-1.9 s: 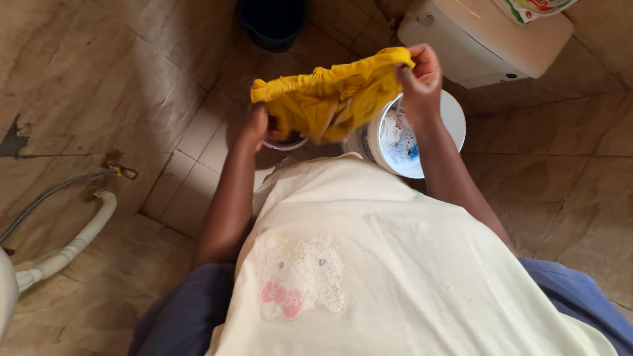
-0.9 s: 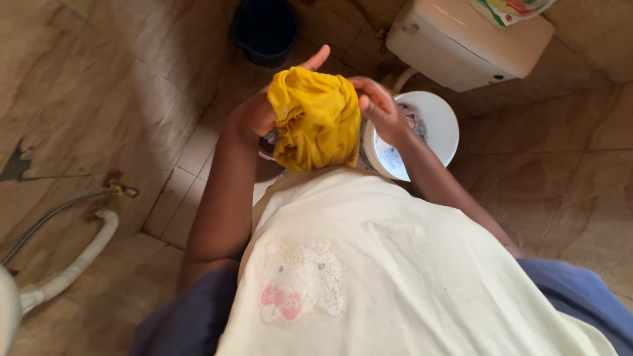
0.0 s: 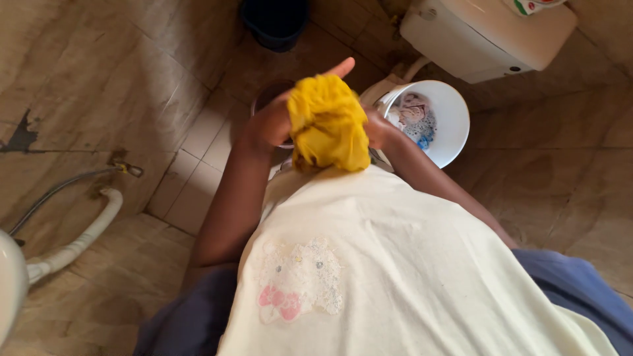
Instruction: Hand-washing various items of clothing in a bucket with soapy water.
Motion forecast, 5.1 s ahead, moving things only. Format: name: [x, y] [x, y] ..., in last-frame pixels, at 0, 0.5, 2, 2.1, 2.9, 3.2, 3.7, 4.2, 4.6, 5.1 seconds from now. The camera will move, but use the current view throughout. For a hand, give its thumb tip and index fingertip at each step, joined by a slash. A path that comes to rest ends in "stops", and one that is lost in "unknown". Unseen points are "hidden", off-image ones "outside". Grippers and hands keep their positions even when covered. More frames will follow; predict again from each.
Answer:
yellow garment: [328, 123] [366, 142] [316, 143] [314, 160] [374, 171] [402, 177] [434, 197] [402, 151] [402, 142] [336, 139]
left hand: [321, 100]/[345, 65] [297, 128]/[300, 115] [288, 132]/[289, 128] [292, 137]/[296, 134] [341, 127]/[373, 148] [420, 154]/[424, 150] [486, 216]/[496, 214] [446, 179]/[453, 177] [443, 166]/[445, 167] [353, 100]/[338, 101]
right hand: [350, 106]/[333, 99] [393, 122]/[380, 125] [322, 150]/[325, 137] [311, 180]/[311, 167] [375, 143]/[387, 134] [428, 164]/[444, 174] [495, 165]/[495, 165] [461, 141]/[474, 138] [453, 128]/[465, 125] [394, 106]/[379, 109]

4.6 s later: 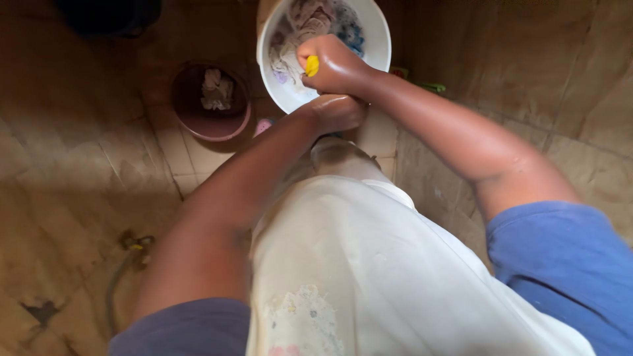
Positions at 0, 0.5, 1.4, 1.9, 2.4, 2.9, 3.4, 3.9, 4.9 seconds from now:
yellow garment: [313, 66] [241, 117] [173, 94] stops
blue and black patterned garment: [351, 38] [351, 38] [351, 38] [322, 43] [277, 59] [281, 109] [288, 79] [309, 87] [294, 91]
left hand: [344, 106]/[349, 103] [189, 123]/[186, 122] [227, 101]/[238, 94] [243, 93]/[250, 89] [249, 73]/[264, 84] [262, 54]/[282, 59] [266, 89]/[282, 83] [282, 96]/[306, 94] [272, 73]/[296, 73]
right hand: [306, 79]/[317, 65] [229, 99]/[225, 103] [295, 64]/[299, 56] [312, 66]/[318, 45] [283, 76]/[288, 64] [291, 166]/[289, 143] [288, 47]/[302, 10] [324, 32]/[298, 37] [289, 109]/[299, 83]

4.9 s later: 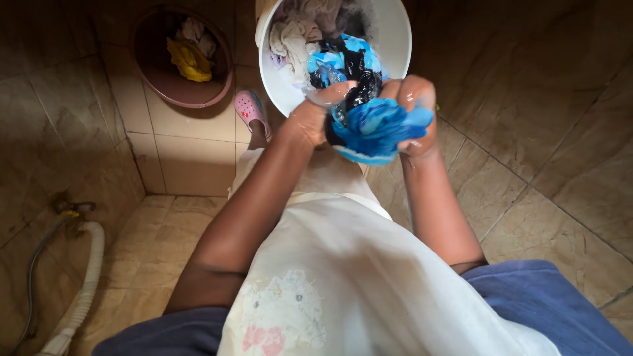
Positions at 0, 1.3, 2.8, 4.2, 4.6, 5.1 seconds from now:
blue and black patterned garment: [364, 104] [393, 108] [355, 69] [368, 109] [368, 109] [360, 101]
left hand: [353, 83]/[369, 85] [407, 145]/[408, 142] [329, 76]/[312, 25] [376, 129]/[364, 88] [381, 154]/[393, 146] [363, 152]/[364, 152]
right hand: [390, 142]/[399, 113] [353, 107]/[345, 102] [447, 66]/[388, 8] [381, 76]/[366, 73] [358, 91]/[357, 84] [320, 74]/[335, 81]

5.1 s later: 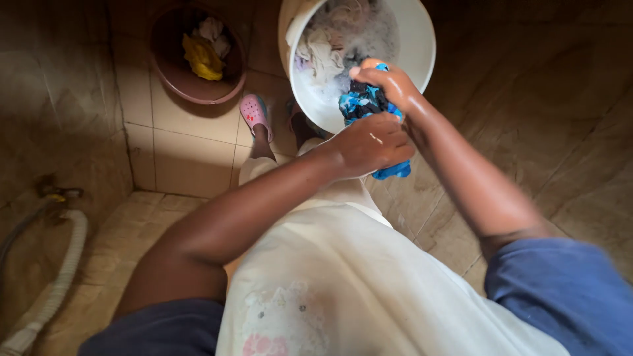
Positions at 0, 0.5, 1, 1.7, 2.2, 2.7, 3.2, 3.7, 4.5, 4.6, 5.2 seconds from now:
blue and black patterned garment: [372, 111] [248, 97] [211, 41] stops
black garment: hidden [339, 51] [339, 51] [383, 64] [366, 62] [362, 109] [361, 116] [361, 94] [385, 118] [390, 131] [347, 102]
left hand: [394, 152]/[396, 152] [202, 92]/[195, 78] [174, 97]/[172, 86] [312, 97]/[302, 77] [340, 96]/[332, 94] [346, 98]/[352, 88] [346, 70]/[387, 98] [336, 64]/[374, 100] [420, 127]/[418, 101] [396, 136]/[405, 132] [387, 154]/[387, 150]
right hand: [354, 72]/[367, 81] [270, 81]/[264, 81] [257, 99]/[255, 94] [350, 91]/[374, 61] [367, 114]/[380, 117] [402, 132]/[416, 126] [413, 102]/[372, 70] [349, 138]/[365, 123] [413, 78]/[393, 63] [412, 78]/[380, 59] [341, 106]/[360, 122]

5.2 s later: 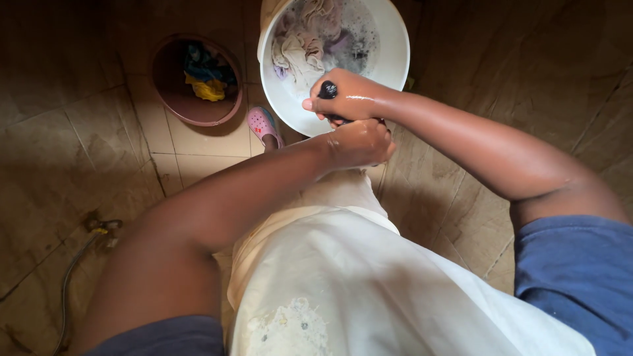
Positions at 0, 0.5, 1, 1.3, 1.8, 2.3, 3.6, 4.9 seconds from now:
black garment: [331, 99] [340, 101] [211, 92] [197, 63] stops
lavender garment: [281, 71] [281, 71] [281, 71] [281, 71] [281, 71] [321, 72] [343, 102] [345, 94]
left hand: [373, 145]/[372, 142] [370, 145]/[369, 144] [199, 128]/[165, 125] [233, 137]/[232, 129] [283, 126]/[285, 113] [315, 113]/[317, 101] [307, 56]/[352, 85] [376, 145]/[376, 145]
right hand: [303, 108]/[328, 120] [291, 103]/[309, 113] [216, 106]/[223, 82] [261, 109]/[259, 107] [341, 87]/[357, 56] [333, 97]/[336, 89] [352, 83]/[347, 61] [318, 86]/[301, 83]

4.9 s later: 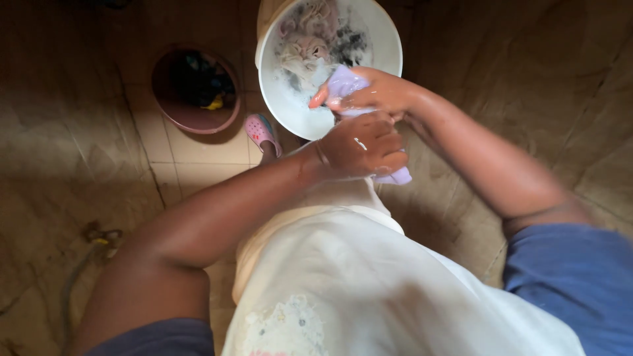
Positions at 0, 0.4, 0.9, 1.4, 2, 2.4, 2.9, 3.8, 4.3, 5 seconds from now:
lavender garment: [358, 107] [320, 78] [293, 85] [306, 99] [168, 80] stops
beige garment: [301, 57] [301, 57] [301, 57] [301, 57] [301, 57] [301, 57] [289, 54] [271, 69] stops
pale pink garment: hidden hidden hidden hidden hidden hidden hidden [301, 44] [315, 94] [324, 82]
left hand: [387, 156]/[389, 156] [379, 129]/[382, 121] [363, 123]/[368, 119] [312, 134]/[315, 130] [235, 132]/[231, 119] [270, 118]/[269, 103] [272, 117]/[273, 101] [279, 96]/[283, 87] [309, 75]/[294, 61] [272, 44]/[340, 52]
right hand: [331, 99]/[312, 96] [311, 93]/[317, 86] [294, 89]/[299, 81] [285, 90]/[285, 99] [284, 82]/[282, 83] [303, 87]/[291, 61] [295, 82]/[299, 75] [316, 57]/[319, 49] [342, 126]/[346, 117] [345, 50]/[319, 49]

